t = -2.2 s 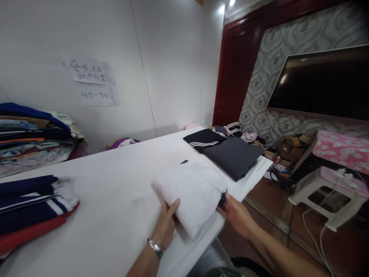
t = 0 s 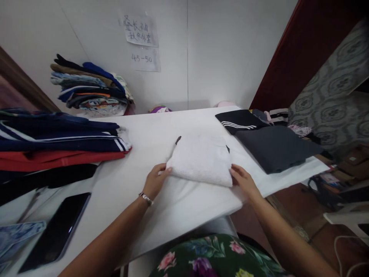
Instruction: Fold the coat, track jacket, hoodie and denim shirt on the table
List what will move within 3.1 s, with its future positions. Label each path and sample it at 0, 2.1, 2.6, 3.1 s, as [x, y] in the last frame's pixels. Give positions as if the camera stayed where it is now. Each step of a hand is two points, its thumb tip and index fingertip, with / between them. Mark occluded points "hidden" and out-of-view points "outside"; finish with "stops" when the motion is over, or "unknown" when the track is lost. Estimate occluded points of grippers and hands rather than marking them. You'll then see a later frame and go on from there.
left hand: [171, 167]/[168, 166] [179, 144]/[178, 146] [199, 143]/[200, 140] [193, 142]/[191, 140]
right hand: [230, 170]/[230, 167] [219, 152]/[222, 145] [199, 147]/[199, 139] [208, 145]/[209, 142]

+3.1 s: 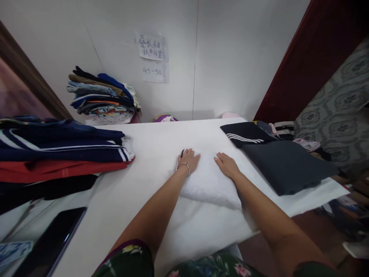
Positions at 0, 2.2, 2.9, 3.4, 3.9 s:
folded white garment: [209, 178] [196, 184] [195, 183] [192, 183] [193, 180]
right hand: [214, 159]/[214, 155] [212, 165]/[211, 166] [237, 188]/[228, 189] [213, 185]/[205, 184] [210, 183]/[208, 180]

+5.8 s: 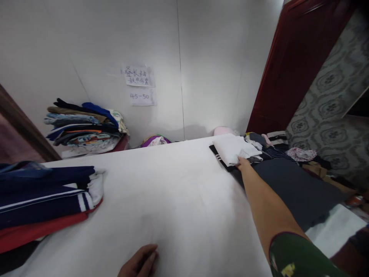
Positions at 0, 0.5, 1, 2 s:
folded white garment: hidden [233, 150] [233, 151] [226, 163]

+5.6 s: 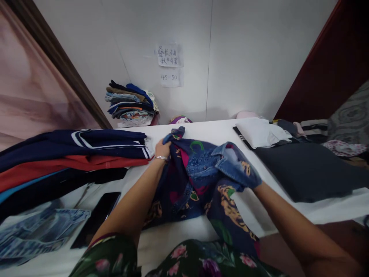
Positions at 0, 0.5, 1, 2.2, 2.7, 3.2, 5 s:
patterned denim shirt: [199, 185] [193, 190] [199, 190] hidden hidden [201, 146] [201, 180]
left hand: [170, 144]/[170, 141] [166, 166]/[164, 157] [187, 162]/[188, 160] unknown

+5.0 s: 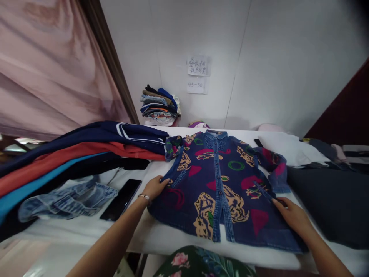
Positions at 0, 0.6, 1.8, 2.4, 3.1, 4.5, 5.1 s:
patterned denim shirt: [218, 185] [218, 185] [216, 182] [215, 186] [220, 187] hidden [203, 182]
left hand: [169, 179]/[166, 183] [165, 185]/[163, 184] [185, 186]/[186, 178] [231, 166]/[231, 172] [242, 122]/[244, 123] unknown
right hand: [273, 199]/[272, 201] [280, 203]/[279, 194] [325, 133]/[319, 133] [224, 185]/[215, 182] [283, 209]/[279, 198] [217, 188]/[216, 177] [237, 155]/[236, 157]

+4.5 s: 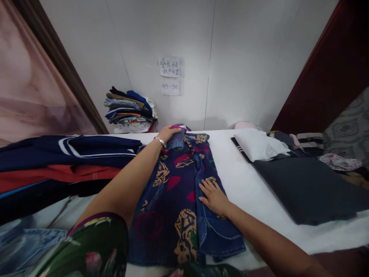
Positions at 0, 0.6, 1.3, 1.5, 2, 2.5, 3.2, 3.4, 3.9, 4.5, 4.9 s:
right hand: [200, 197]/[198, 184] [217, 158]/[216, 160] [206, 145]/[206, 142] [208, 148]/[205, 149] [215, 166]/[213, 158] [210, 159]/[211, 146] [212, 181]/[210, 174] [216, 175]/[216, 171] unknown

